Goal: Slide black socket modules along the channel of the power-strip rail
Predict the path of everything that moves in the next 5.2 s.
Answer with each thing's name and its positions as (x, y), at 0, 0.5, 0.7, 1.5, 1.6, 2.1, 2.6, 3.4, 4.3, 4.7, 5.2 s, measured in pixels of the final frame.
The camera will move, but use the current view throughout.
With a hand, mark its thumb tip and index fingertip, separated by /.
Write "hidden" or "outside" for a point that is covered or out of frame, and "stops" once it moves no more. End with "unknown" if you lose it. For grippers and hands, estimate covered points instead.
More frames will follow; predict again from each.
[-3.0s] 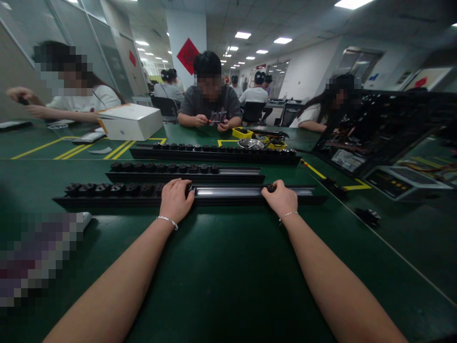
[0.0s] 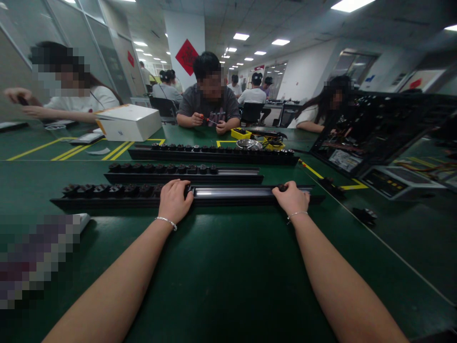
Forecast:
black socket module: (282, 189) (284, 188) (284, 188) (288, 189) (288, 189) (293, 189) (293, 188) (298, 189) (302, 188) (304, 189) (307, 189)
right hand: (276, 188)/(283, 189) (277, 188)/(284, 189) (277, 188)/(285, 189) (280, 188)/(288, 189) (281, 188)/(289, 189) (286, 188)/(294, 189) (286, 188)/(294, 189) (290, 187)/(299, 189) (294, 188)/(303, 190) (297, 188)/(305, 190) (299, 188)/(307, 189)

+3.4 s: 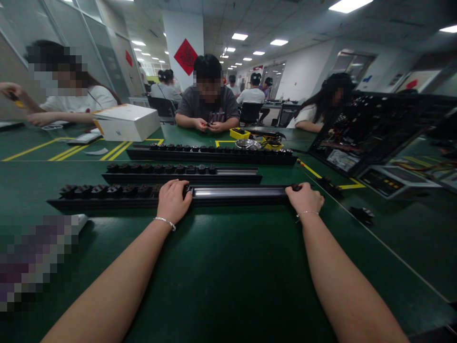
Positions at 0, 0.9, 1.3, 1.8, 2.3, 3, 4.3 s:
black socket module: (296, 189) (300, 188) (303, 188) (305, 189) (308, 189) (313, 190) (322, 190)
right hand: (289, 187)/(297, 189) (293, 187)/(301, 190) (295, 188)/(303, 189) (298, 187)/(305, 189) (301, 187)/(308, 189) (305, 187)/(312, 189) (313, 188)/(320, 188)

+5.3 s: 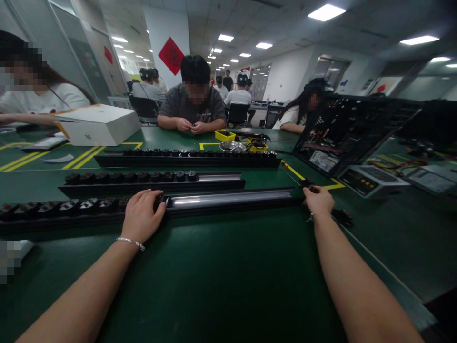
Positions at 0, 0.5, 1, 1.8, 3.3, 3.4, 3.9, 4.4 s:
black socket module: (313, 191) (303, 184) (307, 179) hidden hidden hidden hidden hidden
right hand: (303, 189)/(309, 188) (295, 183)/(302, 183) (301, 176)/(305, 178) (235, 203)/(234, 193) (232, 206)/(235, 205) stops

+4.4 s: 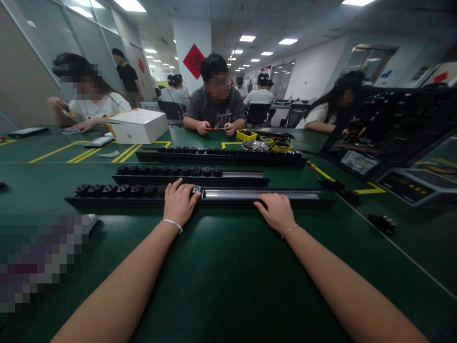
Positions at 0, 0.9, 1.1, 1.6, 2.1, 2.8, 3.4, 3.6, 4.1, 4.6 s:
left hand: (198, 193)/(195, 187) (200, 193)/(195, 187) (201, 193)/(196, 187) (201, 193)/(197, 188) (200, 194)/(199, 188) (201, 194)/(198, 188) (205, 198)/(199, 196) (207, 200)/(200, 195) (208, 203)/(200, 197) (206, 205)/(199, 198)

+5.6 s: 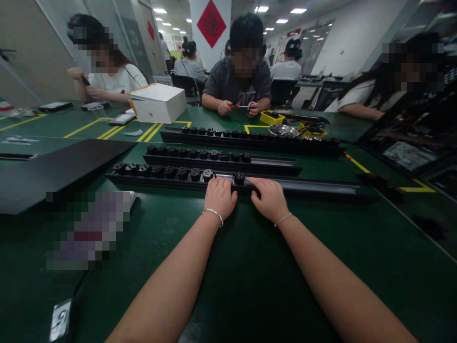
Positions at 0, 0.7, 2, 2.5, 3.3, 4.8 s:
black socket module: (239, 178) (239, 178) (246, 179) (249, 178) (255, 179) (260, 179)
right hand: (255, 191)/(248, 180) (253, 193)/(244, 184) (243, 178)/(243, 173) (246, 177)/(247, 172) (252, 178)/(254, 172) (257, 178)/(259, 171)

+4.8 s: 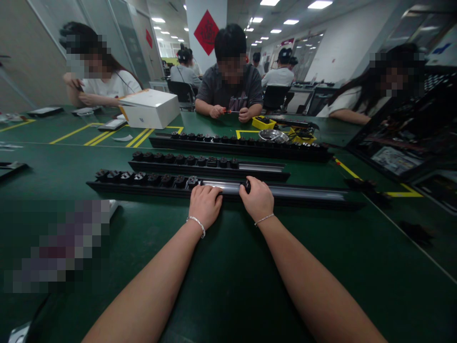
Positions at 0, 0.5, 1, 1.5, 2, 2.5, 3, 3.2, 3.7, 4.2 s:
black socket module: (248, 186) (250, 185) (252, 185) (253, 185) (255, 186) (260, 187) (261, 185) (261, 186) stops
right hand: (243, 185)/(246, 177) (245, 185)/(248, 178) (247, 185)/(250, 178) (248, 185)/(252, 177) (251, 186)/(253, 181) (254, 186)/(256, 186) (255, 186)/(260, 184) (255, 186)/(261, 184) (256, 186)/(261, 183) (259, 186)/(264, 184)

